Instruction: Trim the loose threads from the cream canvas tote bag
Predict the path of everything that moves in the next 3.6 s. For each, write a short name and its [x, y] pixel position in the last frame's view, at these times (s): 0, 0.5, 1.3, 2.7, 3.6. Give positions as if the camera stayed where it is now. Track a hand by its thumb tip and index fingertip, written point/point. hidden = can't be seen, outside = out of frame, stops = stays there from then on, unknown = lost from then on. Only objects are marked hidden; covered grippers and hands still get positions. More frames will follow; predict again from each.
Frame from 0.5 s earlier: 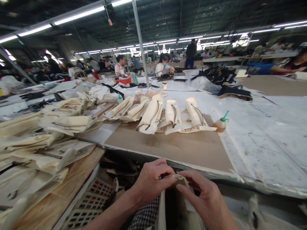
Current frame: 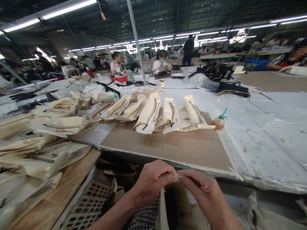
left hand: [175, 176]/[177, 180] [172, 174]/[174, 178] [173, 176]/[174, 182] [172, 177]/[172, 180] [168, 178]/[171, 183]
right hand: [182, 179]/[175, 176] [180, 178]/[176, 176] [183, 179]/[177, 176] [178, 175]/[172, 178] [178, 179]/[171, 181]

